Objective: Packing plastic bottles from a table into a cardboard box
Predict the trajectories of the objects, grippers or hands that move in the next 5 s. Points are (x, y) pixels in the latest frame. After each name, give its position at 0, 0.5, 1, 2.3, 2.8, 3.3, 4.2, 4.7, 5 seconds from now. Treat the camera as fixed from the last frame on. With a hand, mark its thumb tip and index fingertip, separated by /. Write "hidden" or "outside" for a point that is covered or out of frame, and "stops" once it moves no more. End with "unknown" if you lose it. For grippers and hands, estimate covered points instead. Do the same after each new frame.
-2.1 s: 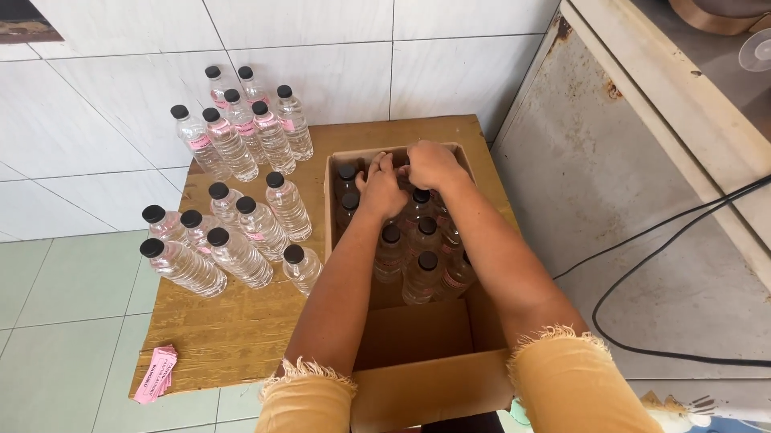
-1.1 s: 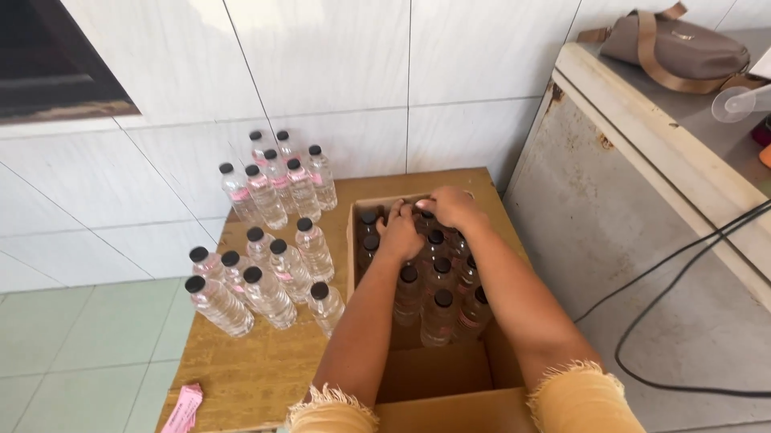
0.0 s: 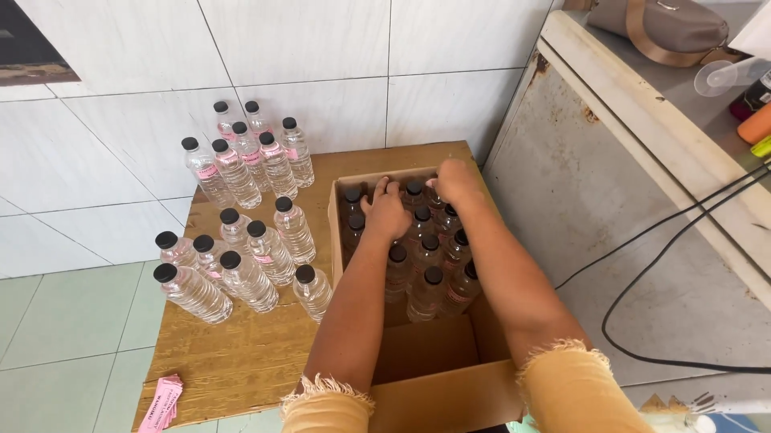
left hand: (407, 211)/(397, 187) (408, 210)/(412, 184) (433, 226)/(435, 206) (467, 255)/(451, 226) (445, 238)/(439, 227) (446, 260)/(428, 229) (450, 255)/(425, 220) (433, 267)/(411, 234) (427, 258)/(401, 228)
right hand: (430, 185)/(439, 182) (434, 188)/(439, 186) (446, 208)/(444, 194) (449, 211)/(453, 212) (433, 197)/(431, 185) (422, 218)/(414, 210) (422, 213)/(420, 205) (411, 215)/(411, 201) (395, 219)/(386, 206)

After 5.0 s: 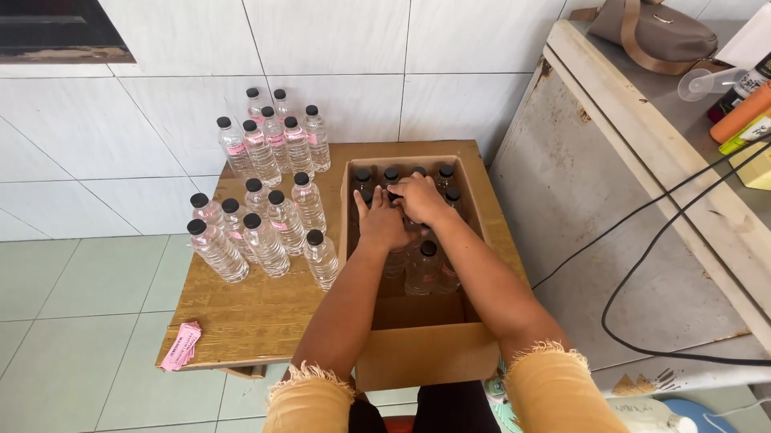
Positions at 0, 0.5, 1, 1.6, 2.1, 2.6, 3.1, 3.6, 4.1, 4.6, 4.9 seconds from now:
left hand: (422, 232)/(402, 205) (416, 232)/(401, 215) (409, 232)/(398, 208) (412, 240)/(399, 223) (406, 220)/(376, 207) (401, 224)/(369, 202) (392, 222)/(370, 205) (391, 225)/(370, 203) (384, 227)/(367, 203) (367, 233)/(341, 202) (362, 230)/(341, 196)
right hand: (397, 199)/(391, 187) (401, 198)/(396, 193) (392, 200)/(389, 189) (391, 200)/(391, 192) (391, 195)/(386, 192) (360, 198)/(353, 193) (361, 200)/(366, 196) (362, 200)/(368, 193) (359, 198)/(369, 196) (374, 201)/(371, 196) (372, 226)/(365, 226)

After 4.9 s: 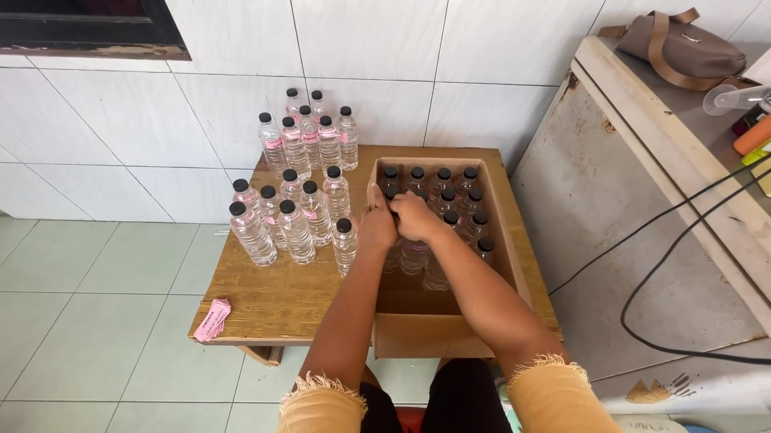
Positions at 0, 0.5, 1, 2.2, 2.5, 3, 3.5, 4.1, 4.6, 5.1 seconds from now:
left hand: (388, 221)/(371, 189) (383, 227)/(369, 196) (384, 226)/(370, 195) (407, 224)/(407, 204) (404, 226)/(406, 210) (428, 242)/(410, 200) (443, 225)/(439, 189) (430, 226)/(434, 194) stops
right hand: (397, 218)/(391, 218) (396, 216)/(392, 214) (388, 217)/(390, 215) (424, 225)/(420, 210) (422, 219)/(419, 212) (428, 205)/(430, 196) (449, 219)/(445, 202) (449, 220)/(446, 210) stops

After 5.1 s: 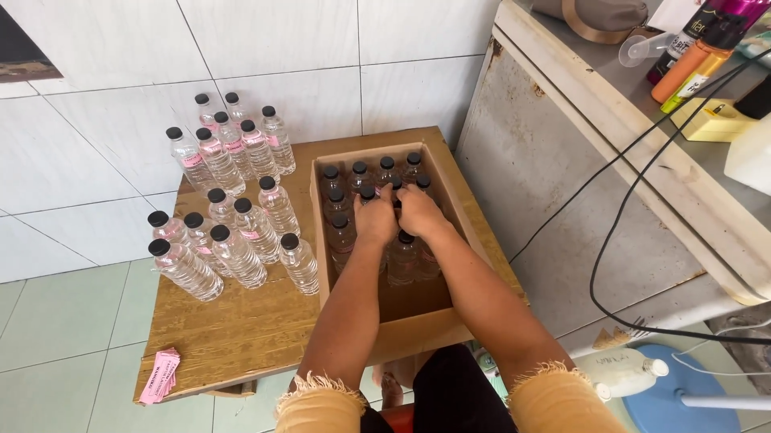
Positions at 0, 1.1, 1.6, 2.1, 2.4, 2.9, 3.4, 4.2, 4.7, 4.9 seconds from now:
left hand: (385, 218)/(386, 187) (423, 221)/(415, 183) (416, 216)/(408, 182) (412, 216)/(407, 179) (409, 219)/(408, 181) (417, 218)/(410, 189) (416, 228)/(405, 205) (416, 250)/(405, 228) (432, 249)/(430, 221) (424, 237)/(425, 222)
right hand: (404, 212)/(400, 199) (427, 208)/(425, 204) (428, 206)/(426, 204) (429, 207)/(427, 208) (429, 206)/(427, 210) (426, 205)/(426, 206) (425, 209)/(431, 199) (430, 234)/(436, 223) (437, 233)/(435, 222) (438, 239)/(433, 218)

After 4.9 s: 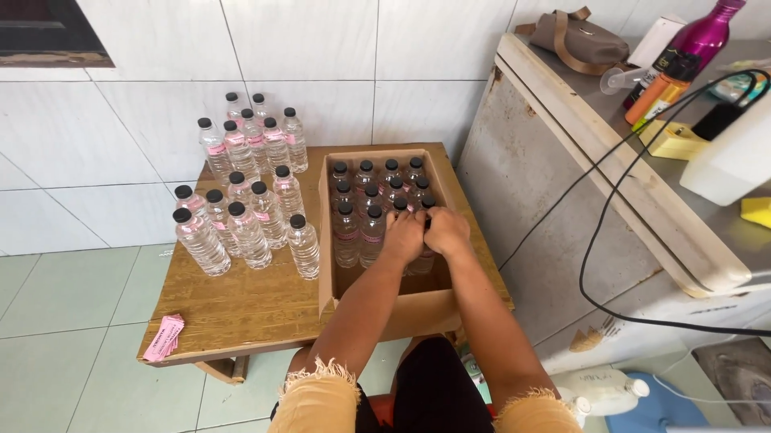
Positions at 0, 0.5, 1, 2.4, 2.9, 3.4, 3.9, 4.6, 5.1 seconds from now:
left hand: (420, 230)/(422, 217) (417, 229)/(420, 228) (417, 234)/(414, 231) (421, 240)/(418, 231) (420, 239)/(418, 237) (421, 239)/(421, 236) (416, 240)/(417, 232) (398, 243)/(399, 222) (387, 242)/(391, 231)
right hand: (431, 231)/(429, 213) (435, 226)/(433, 215) (423, 230)/(428, 216) (429, 235)/(427, 217) (427, 235)/(426, 221) (429, 235)/(429, 219) (430, 238)/(427, 218) (429, 235)/(432, 219) (406, 231)/(394, 219)

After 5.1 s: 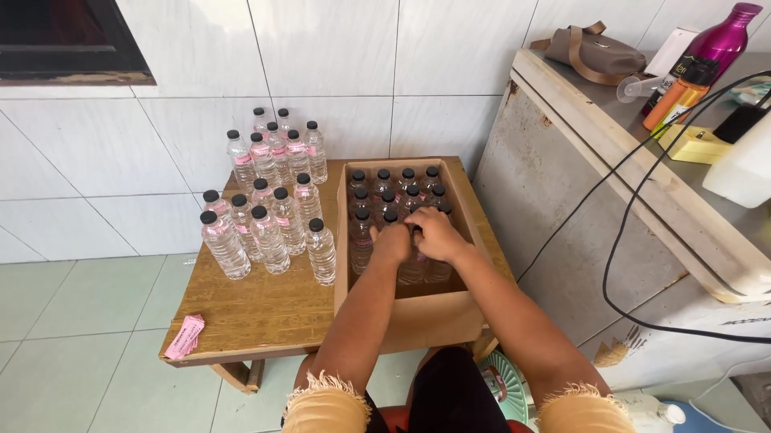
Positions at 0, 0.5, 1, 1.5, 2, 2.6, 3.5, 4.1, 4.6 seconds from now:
left hand: (400, 246)/(404, 236) (404, 250)/(408, 241) (402, 243)/(405, 246) (404, 244)/(405, 247) (411, 252)/(412, 239) (403, 245)/(408, 230) (379, 221)/(384, 209) (383, 213)/(385, 207) (362, 218)/(361, 204)
right hand: (418, 234)/(407, 223) (417, 239)/(413, 226) (419, 238)/(416, 225) (417, 236)/(416, 225) (415, 235)/(422, 226) (415, 235)/(420, 226) (407, 251)/(412, 223) (407, 252)/(415, 225) (419, 217)/(426, 220)

